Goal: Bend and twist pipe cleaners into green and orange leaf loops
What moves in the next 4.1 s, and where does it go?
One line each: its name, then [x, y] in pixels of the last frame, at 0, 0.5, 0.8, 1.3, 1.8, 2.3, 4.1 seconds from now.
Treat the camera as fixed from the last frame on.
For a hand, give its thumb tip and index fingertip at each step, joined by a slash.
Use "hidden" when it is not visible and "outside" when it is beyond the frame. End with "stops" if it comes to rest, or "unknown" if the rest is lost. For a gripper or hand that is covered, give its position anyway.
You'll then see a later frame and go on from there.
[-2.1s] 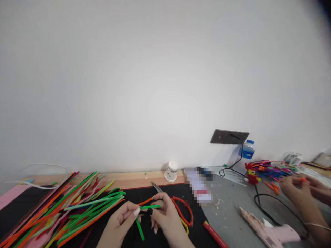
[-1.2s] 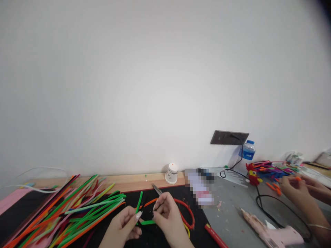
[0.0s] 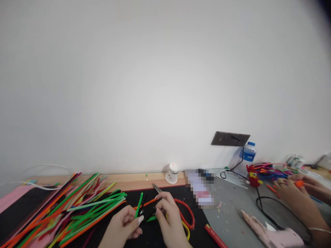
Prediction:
green pipe cleaner: [139, 212] [144, 220] [146, 234] [146, 233] [144, 222] [145, 218] [146, 231]
left hand: [145, 215]/[135, 221] [147, 217]/[136, 223] [150, 229]/[139, 232] [151, 228]/[142, 229] [148, 217]/[144, 221] [146, 217]/[145, 220] [152, 228]/[153, 243]
right hand: [159, 210]/[158, 217] [159, 204]/[162, 213] [158, 204]/[156, 212] [158, 209]/[160, 221] [161, 199]/[156, 209] [155, 209]/[155, 209] [147, 220]/[152, 223]

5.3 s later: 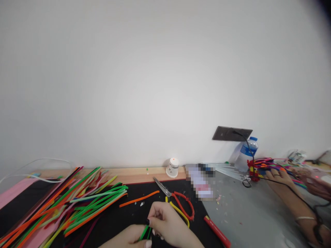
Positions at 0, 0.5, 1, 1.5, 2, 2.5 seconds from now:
green pipe cleaner: [146, 233] [147, 224] [147, 217] [145, 224] [141, 233] hidden
right hand: [150, 223]/[150, 223] [151, 219]/[153, 217] [152, 212]/[153, 228] [153, 221]/[153, 223] [149, 212]/[154, 223] [150, 216]/[151, 221]

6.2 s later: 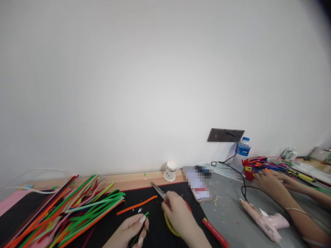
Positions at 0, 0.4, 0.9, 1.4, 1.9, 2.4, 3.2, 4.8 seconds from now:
red and yellow handled scissors: [167, 200] [170, 204] [164, 204] [156, 216] [156, 216] [156, 214] [156, 215] [171, 200]
right hand: [167, 206]/[166, 208] [180, 215]/[178, 209] [163, 216]/[168, 212] [158, 235]/[164, 225] [155, 234]/[163, 225] [155, 234]/[163, 223] [154, 234]/[163, 225] [178, 205]/[175, 198]

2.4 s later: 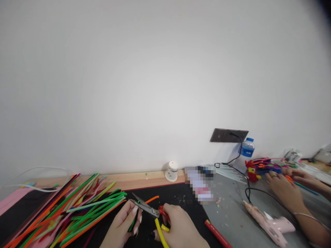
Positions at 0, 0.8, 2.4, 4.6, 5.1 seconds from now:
green pipe cleaner: [134, 220] [134, 222] [139, 225] [152, 232] [152, 236]
red and yellow handled scissors: [158, 216] [158, 217] [173, 200] stops
right hand: [157, 236]/[166, 224] [157, 235]/[166, 227] [180, 206]/[177, 199] [153, 226]/[152, 223] [153, 233]/[155, 241]

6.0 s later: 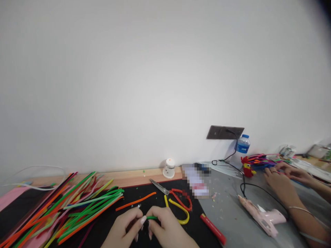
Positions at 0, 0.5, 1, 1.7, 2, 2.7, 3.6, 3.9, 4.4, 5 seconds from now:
green pipe cleaner: [150, 218] [147, 217] [146, 213] [144, 216] [143, 217] [143, 214] [143, 216] [142, 216] [144, 218] [144, 215]
right hand: [151, 223]/[147, 229] [149, 215]/[151, 224] [151, 210]/[155, 221] [150, 208]/[150, 218] [148, 211]/[149, 218] [149, 213]/[151, 217] [149, 218]/[149, 219] [149, 215]/[149, 219] [151, 222]/[146, 214] [154, 221]/[147, 219]

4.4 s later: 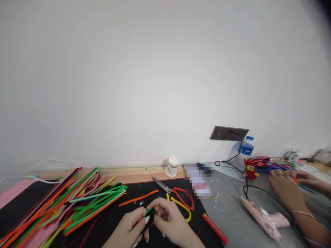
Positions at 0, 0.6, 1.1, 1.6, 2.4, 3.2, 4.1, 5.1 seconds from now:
green pipe cleaner: [148, 215] [147, 212] [148, 216] [147, 217] [148, 214] [149, 209] [144, 213] [140, 190]
left hand: [152, 215]/[148, 228] [149, 212]/[145, 222] [150, 215]/[146, 225] [150, 220]/[147, 226] [150, 213]/[143, 226] [144, 204]/[141, 221] [140, 203]/[133, 220] [113, 194]/[117, 195]
right hand: [154, 219]/[149, 211] [157, 219]/[150, 216] [155, 217]/[153, 221] [156, 220]/[154, 220] [155, 212]/[158, 221] [161, 199]/[160, 216] [151, 213]/[153, 223] [144, 203]/[142, 205]

